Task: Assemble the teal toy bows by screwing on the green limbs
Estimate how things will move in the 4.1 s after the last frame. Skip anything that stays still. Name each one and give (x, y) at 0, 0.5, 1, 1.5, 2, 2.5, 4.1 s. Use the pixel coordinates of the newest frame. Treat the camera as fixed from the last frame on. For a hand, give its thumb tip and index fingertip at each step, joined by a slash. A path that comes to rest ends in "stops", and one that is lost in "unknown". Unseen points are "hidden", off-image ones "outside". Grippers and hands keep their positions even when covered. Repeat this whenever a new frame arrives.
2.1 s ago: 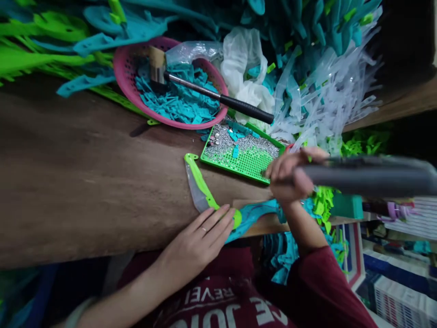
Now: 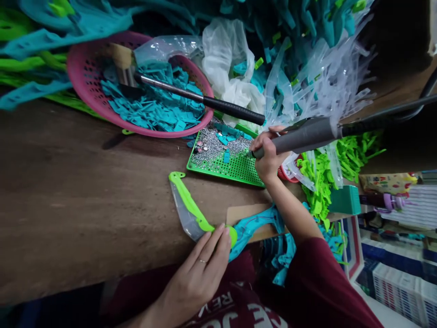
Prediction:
grey electric screwdriver: (300, 138) (322, 149) (365, 169) hidden (335, 150) (320, 147) hidden
teal toy bow body with a green limb: (254, 223) (246, 233) (246, 233) (250, 229) (250, 229) (248, 228) (244, 233)
left hand: (218, 264)/(230, 240) (221, 267)/(231, 243) (223, 265)/(231, 244) (242, 203)/(241, 177) (247, 178)/(245, 162) (207, 293)/(227, 264) (203, 266)/(221, 246)

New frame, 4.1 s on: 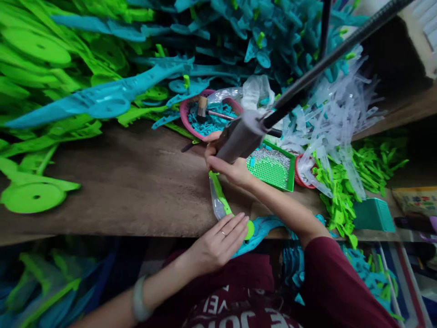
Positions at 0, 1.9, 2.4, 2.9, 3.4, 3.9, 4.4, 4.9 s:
grey electric screwdriver: (239, 139) (409, 189) stops
teal toy bow body with a green limb: (266, 225) (245, 226) (292, 238) (304, 242) (288, 237) (305, 259) (284, 272) (263, 244)
green bow limb with round hub: hidden hidden hidden hidden hidden (353, 208) (273, 232) (256, 287)
right hand: (206, 155)/(208, 146) (368, 267)/(359, 267) (312, 254)/(310, 254) (319, 235)/(309, 232) (314, 234)/(304, 229) (332, 241)/(326, 239) (294, 259)/(291, 261) (273, 279)/(276, 284)

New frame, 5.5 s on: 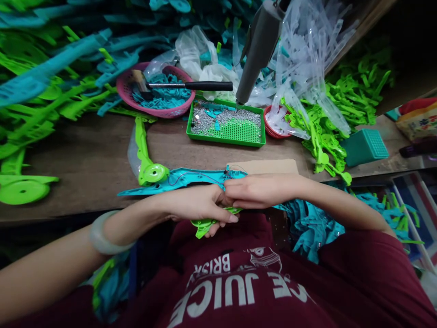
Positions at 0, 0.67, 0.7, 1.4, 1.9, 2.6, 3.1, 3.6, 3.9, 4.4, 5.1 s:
teal toy bow body with a green limb: (222, 179) (250, 183) stops
green bow limb with round hub: (220, 215) (232, 162) (230, 158) (227, 132) (200, 115) (214, 120) (236, 142) (247, 154) (247, 157) (248, 163) (250, 164)
left hand: (238, 225)/(221, 232) (239, 170)/(233, 183) (238, 167)/(233, 178) (227, 155)/(226, 160) (212, 141)/(215, 134) (215, 149)/(220, 140) (241, 163)/(232, 173) (243, 162)/(246, 179) (247, 168)/(246, 187) (248, 173)/(242, 189) (247, 176)/(246, 187)
right hand: (231, 208)/(232, 213) (260, 158)/(257, 155) (262, 157)/(260, 155) (255, 146)/(259, 151) (255, 162)/(256, 167) (249, 144)/(248, 150) (251, 133)/(245, 138) (261, 137)/(255, 140) (261, 140)/(253, 143) (261, 149)/(256, 153) (263, 153)/(260, 158)

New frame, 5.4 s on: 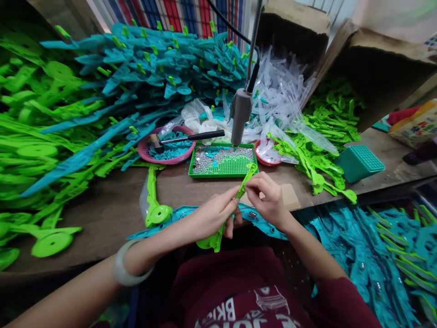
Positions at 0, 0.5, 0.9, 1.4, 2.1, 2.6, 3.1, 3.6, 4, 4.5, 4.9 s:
teal toy bow body with a green limb: (242, 212) (242, 212) (242, 212) (242, 212) (242, 212) (242, 212) (242, 212) (242, 212) (242, 212) (242, 212) (220, 204)
green bow limb with round hub: (239, 194) (240, 193) (239, 197) (240, 203) (241, 201) (240, 202) (243, 201) (247, 209) (260, 188) (302, 199) (280, 204)
left hand: (243, 201)/(249, 199) (239, 202)/(237, 210) (242, 204)/(241, 213) (243, 208)/(239, 225) (242, 205)/(239, 226) (239, 208)/(239, 222) (237, 214)/(240, 217) (247, 216)/(248, 229) (251, 192)/(249, 184) (270, 218)/(269, 216) (253, 214)/(252, 214)
right hand: (248, 188)/(244, 192) (241, 195)/(242, 193) (245, 196)/(240, 198) (247, 202)/(237, 200) (248, 197)/(245, 192) (244, 200)/(244, 204) (246, 202)/(244, 206) (245, 209)/(244, 203) (265, 192)/(260, 186) (323, 187)/(324, 188) (295, 192)/(298, 194)

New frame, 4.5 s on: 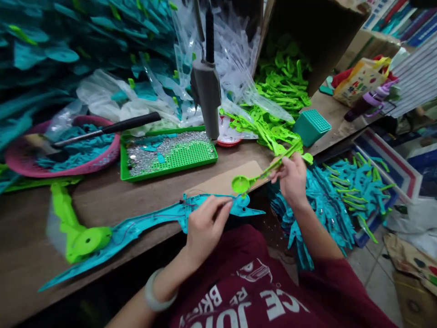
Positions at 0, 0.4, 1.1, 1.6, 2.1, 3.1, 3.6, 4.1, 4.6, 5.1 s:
teal toy bow body with a green limb: (183, 212) (171, 205) (162, 199) (162, 197) (163, 198) (163, 199) (160, 204) (153, 196) (161, 208) (162, 215)
green bow limb with round hub: (263, 174) (246, 184) (236, 179) (235, 180) (233, 175) (237, 168) (233, 173) (234, 178) stops
left hand: (232, 202)/(233, 200) (218, 202)/(219, 202) (212, 204)/(216, 201) (219, 203)/(222, 202) (218, 203)/(222, 205) (213, 196)/(214, 201) (209, 192)/(212, 200) (203, 187)/(199, 197) (204, 186)/(198, 194) (201, 194)/(198, 200)
right hand: (279, 158)/(281, 159) (258, 168)/(262, 170) (241, 161)/(248, 163) (237, 159)/(244, 161) (240, 173)/(237, 174) (227, 185)/(228, 187) (223, 194)/(222, 194) (218, 203)/(221, 202) stops

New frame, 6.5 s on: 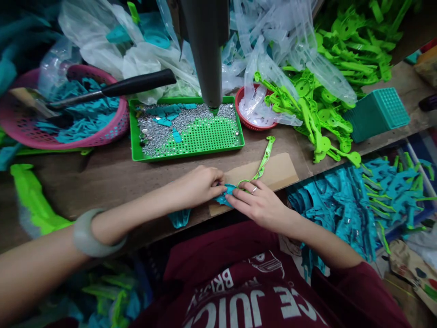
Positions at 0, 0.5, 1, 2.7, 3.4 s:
teal toy bow body with a green limb: (179, 215) (179, 216) (179, 213) (178, 203) (177, 204)
left hand: (224, 187)/(218, 191) (224, 186)/(218, 191) (226, 187)/(218, 192) (231, 208)/(238, 198) (235, 203)/(241, 191)

